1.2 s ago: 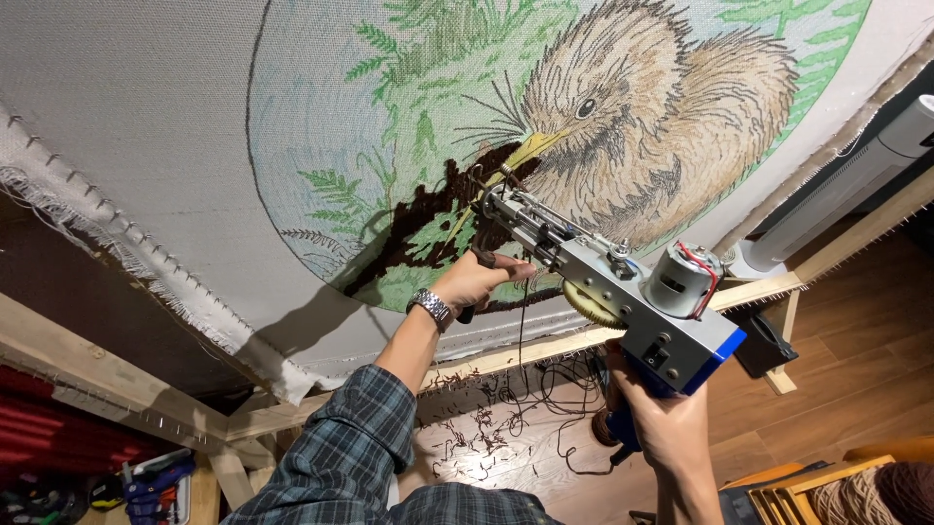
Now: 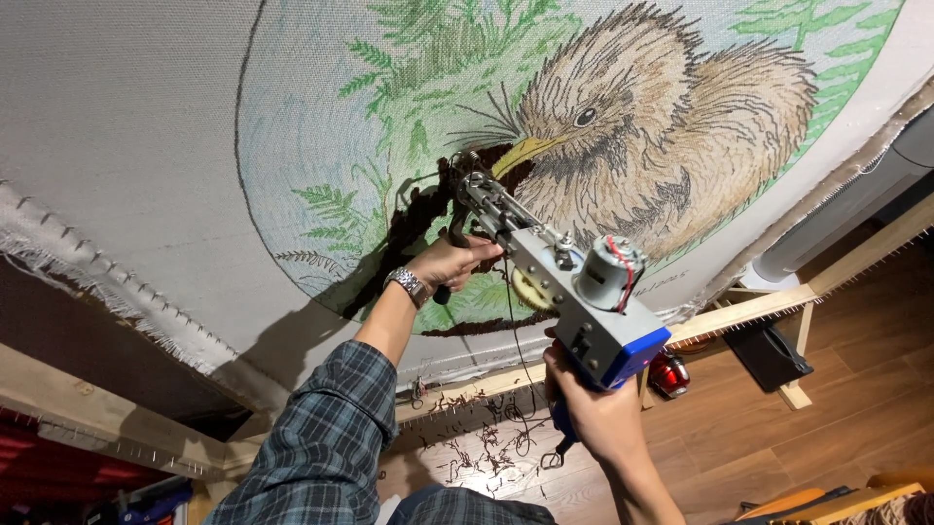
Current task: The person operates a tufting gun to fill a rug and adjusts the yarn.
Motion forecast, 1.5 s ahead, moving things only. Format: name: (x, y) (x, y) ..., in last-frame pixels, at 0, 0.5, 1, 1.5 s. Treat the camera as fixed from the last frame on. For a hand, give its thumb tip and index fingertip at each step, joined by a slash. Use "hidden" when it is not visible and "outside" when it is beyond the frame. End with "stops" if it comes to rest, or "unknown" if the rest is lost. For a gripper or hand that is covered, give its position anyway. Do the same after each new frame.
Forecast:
silver and blue tufting gun: (572, 296) (580, 296) (587, 287) (601, 301)
left hand: (499, 249)/(502, 251) (490, 245)/(460, 236) (487, 230)/(448, 229) (512, 260)/(509, 263)
right hand: (550, 363)/(560, 345) (546, 354)/(545, 352) (554, 340)/(545, 337) (576, 370)/(588, 380)

